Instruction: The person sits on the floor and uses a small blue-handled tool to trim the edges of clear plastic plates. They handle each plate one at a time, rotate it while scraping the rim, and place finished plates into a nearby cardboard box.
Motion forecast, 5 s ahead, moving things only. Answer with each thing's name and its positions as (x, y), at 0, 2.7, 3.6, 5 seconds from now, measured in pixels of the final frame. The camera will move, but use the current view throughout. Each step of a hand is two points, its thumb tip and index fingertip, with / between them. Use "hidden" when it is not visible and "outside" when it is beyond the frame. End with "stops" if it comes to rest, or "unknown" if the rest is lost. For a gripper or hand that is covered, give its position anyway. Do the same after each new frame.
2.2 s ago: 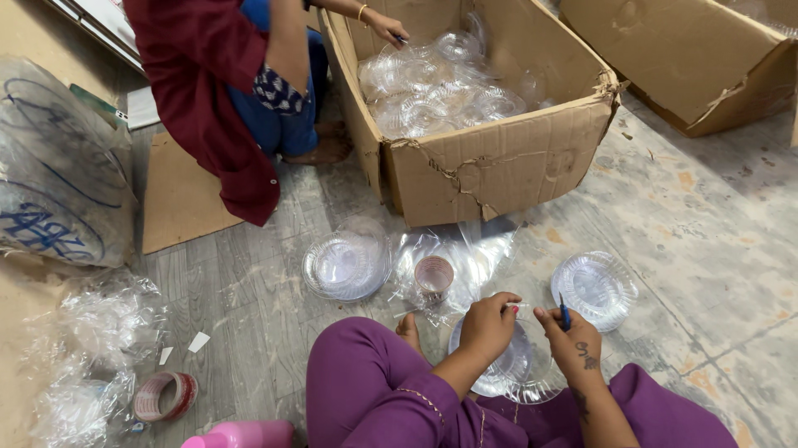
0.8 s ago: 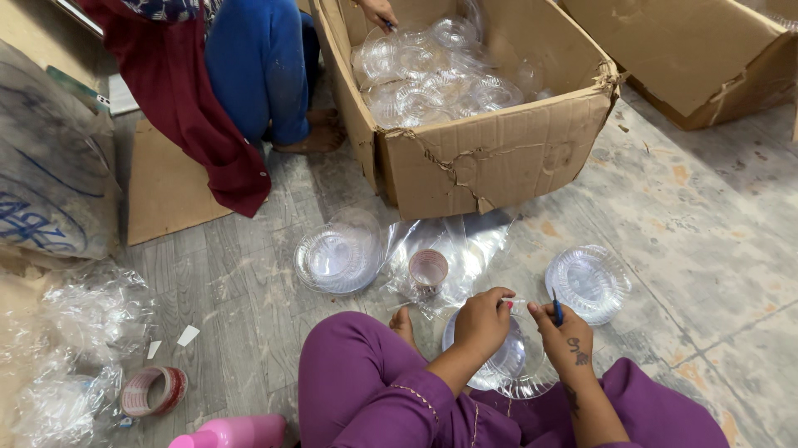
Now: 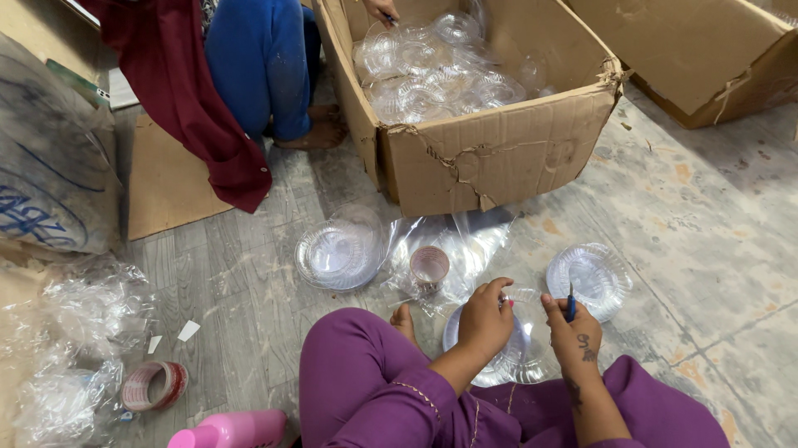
blue-handled trimming knife: (571, 306) hidden (558, 296) (556, 305)
clear plastic plate: (520, 339) hidden (529, 291) (512, 304)
right hand: (544, 297)/(549, 309) (532, 294)/(540, 285) (554, 300)/(557, 291) (535, 295)/(544, 306)

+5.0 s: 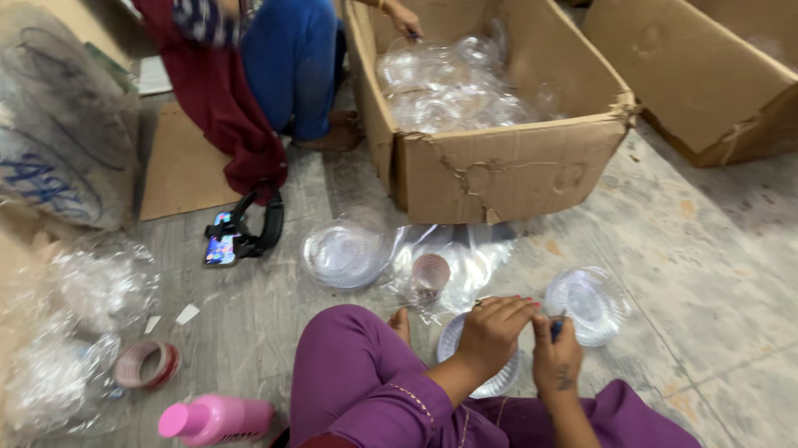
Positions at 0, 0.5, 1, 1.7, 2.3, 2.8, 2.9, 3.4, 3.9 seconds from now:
blue-handled trimming knife: (557, 329) (548, 333) (541, 328) (570, 358) (557, 406) (548, 374) (549, 379) (552, 382) (552, 409)
clear plastic plate: (514, 322) (511, 324) (510, 328) (511, 377) (484, 364) (485, 333) (484, 336) (486, 334) (479, 384)
left hand: (520, 319)/(532, 306) (522, 325)/(531, 311) (530, 324)/(530, 312) (526, 340)/(537, 318) (501, 324)/(513, 317) (494, 308)/(503, 297) (492, 310)/(501, 299) (493, 308)/(500, 295) (496, 329)/(508, 322)
right hand: (537, 316)/(545, 329) (534, 324)/(537, 334) (534, 327)/(526, 332) (607, 425)/(563, 371) outside/(537, 392) (549, 407)/(532, 360) (551, 413)/(533, 366) (560, 411)/(538, 374) outside/(535, 408)

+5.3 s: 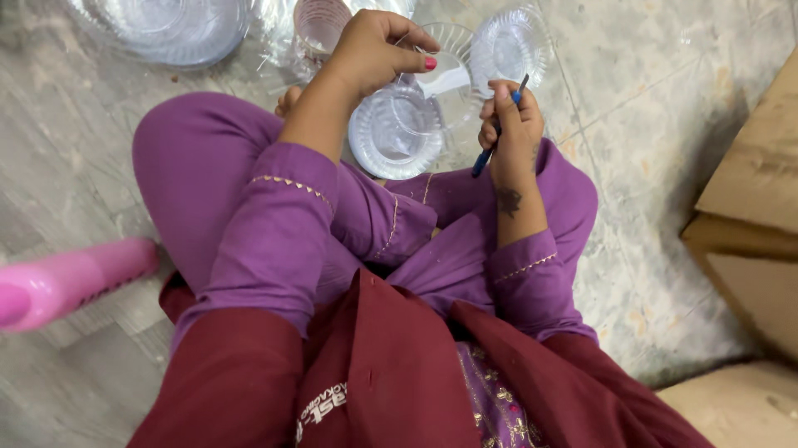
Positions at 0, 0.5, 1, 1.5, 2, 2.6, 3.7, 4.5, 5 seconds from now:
blue-handled trimming knife: (501, 122) (503, 110) (507, 123) (513, 127) (501, 122) (491, 116) (505, 119) (478, 139) (498, 130)
clear plastic plate: (443, 81) (451, 55) (463, 69) (470, 73) (457, 72) (453, 74) (465, 69) (468, 66) (487, 120)
left hand: (433, 65)/(432, 47) (460, 60)/(478, 33) (484, 95)/(505, 68) (495, 103)/(510, 77) (482, 100)/(502, 74) (480, 95)/(495, 70) (485, 113)/(501, 90) (490, 121)/(504, 94) (502, 115)/(537, 104)
right hand: (510, 92)/(499, 88) (505, 117)/(488, 104) (501, 128)/(497, 111) (505, 136)/(509, 102) (495, 127)/(496, 104) (486, 120)/(483, 111) (471, 161)/(484, 113) (461, 155)/(471, 120) (539, 91)/(508, 98)

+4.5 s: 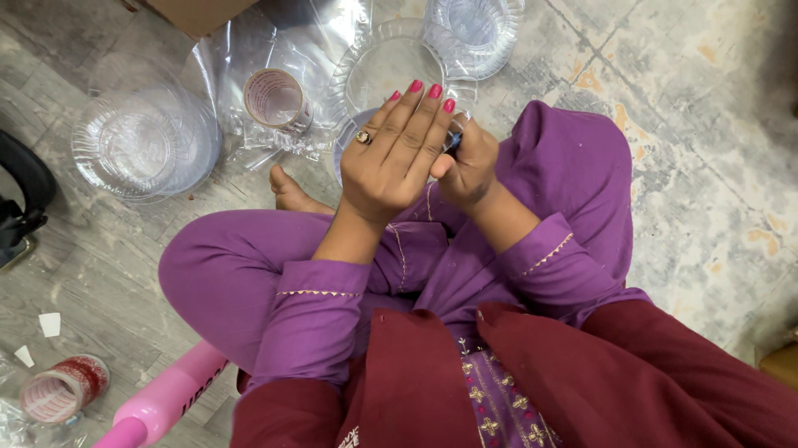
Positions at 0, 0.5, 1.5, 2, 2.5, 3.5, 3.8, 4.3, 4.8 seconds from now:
blue-handled trimming knife: (454, 141) (486, 107) (462, 108) (449, 122) (441, 127) (441, 133) (450, 108) (459, 130) (454, 102)
clear plastic plate: (404, 85) (455, 119) (418, 99) (411, 115) (405, 112) (418, 123) (398, 146) (429, 145) (424, 149)
left hand: (442, 137)/(443, 105) (443, 135)/(469, 114) (402, 125)/(430, 99) (404, 135)/(433, 106) (400, 134)/(426, 108) (419, 130)/(439, 103) (372, 85)/(366, 60) (319, 78)/(381, 43) (294, 101)/(366, 42)
right hand: (438, 170)/(443, 120) (512, 49)/(484, 68) (466, 71)/(452, 63) (458, 79)/(430, 78) (447, 67)/(428, 91) (452, 68)/(422, 89) (439, 77)/(427, 84) (455, 73)/(438, 90) (434, 75)/(429, 100)

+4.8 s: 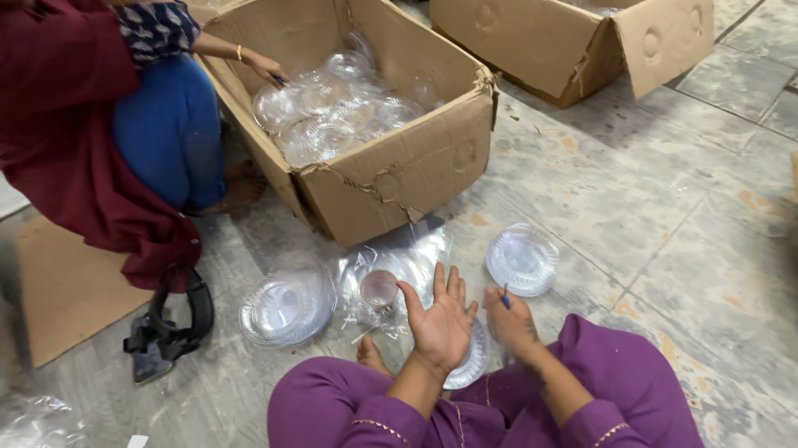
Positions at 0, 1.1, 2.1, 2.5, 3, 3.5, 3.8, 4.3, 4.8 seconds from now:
blue-handled trimming knife: (505, 309) (507, 320) (495, 315) (493, 315) (488, 318) (518, 303) (532, 303) (524, 305) (517, 320)
clear plastic plate: (480, 342) (488, 357) (487, 367) (489, 366) (484, 369) (487, 347) (477, 315) (468, 334) (470, 353)
left hand: (395, 286)/(444, 261) (429, 287)/(472, 270) (463, 306)/(485, 283) (463, 308)/(486, 284) (465, 314)/(476, 282) (480, 324)/(479, 280) (452, 302)/(450, 288) (453, 301)/(448, 278) (467, 306)/(472, 286)
right hand: (490, 287)/(485, 305) (485, 294)/(488, 315) (477, 303)/(475, 320) (473, 306)/(473, 321) (467, 309)/(468, 324) (497, 288)/(498, 307) (514, 285)/(507, 296) (553, 282)/(503, 287) (520, 307)/(509, 322)

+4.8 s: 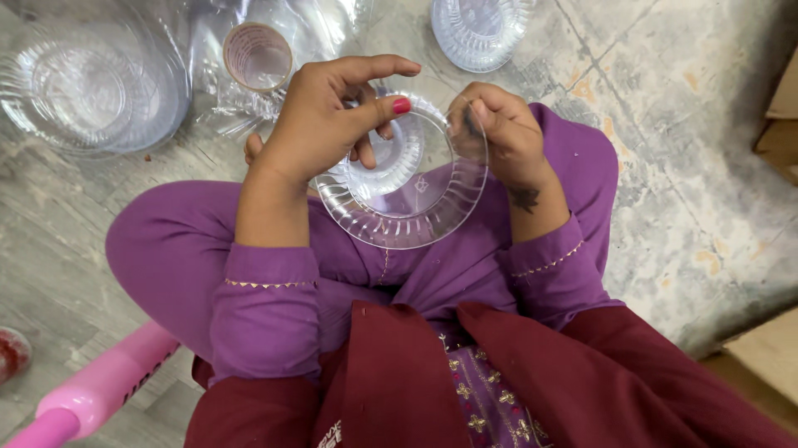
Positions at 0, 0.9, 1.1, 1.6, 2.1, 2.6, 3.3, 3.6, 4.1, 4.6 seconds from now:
blue-handled trimming knife: (471, 122) (469, 106) (473, 93) (468, 117) (450, 80) (418, 103) (470, 109) (477, 119) (480, 103) (464, 122)
clear plastic plate: (401, 164) (412, 57) (475, 19) (476, 23) (476, 23) (476, 23) hidden hidden hidden hidden
clear plastic plate: (377, 147) (377, 147) (377, 147) (376, 148) (376, 149) (376, 149) (386, 104) (387, 113) (396, 161) (374, 139)
left hand: (405, 106)/(414, 69) (341, 41)/(335, 34) (368, 117)/(326, 93) (363, 83)/(333, 55) (351, 58)/(339, 35) (364, 107)/(344, 107) (358, 71)/(353, 70) (349, 54)/(351, 77) (396, 111)/(384, 91) (360, 85)/(356, 88)
right hand: (481, 104)/(459, 124) (464, 56)/(465, 66) (492, 38)/(484, 39) (476, 61)/(467, 62) (416, 77)/(425, 67) (397, 101)/(395, 96) (445, 82)/(446, 84) (472, 78)/(461, 79) (482, 85)/(463, 100) (457, 221)/(458, 127)

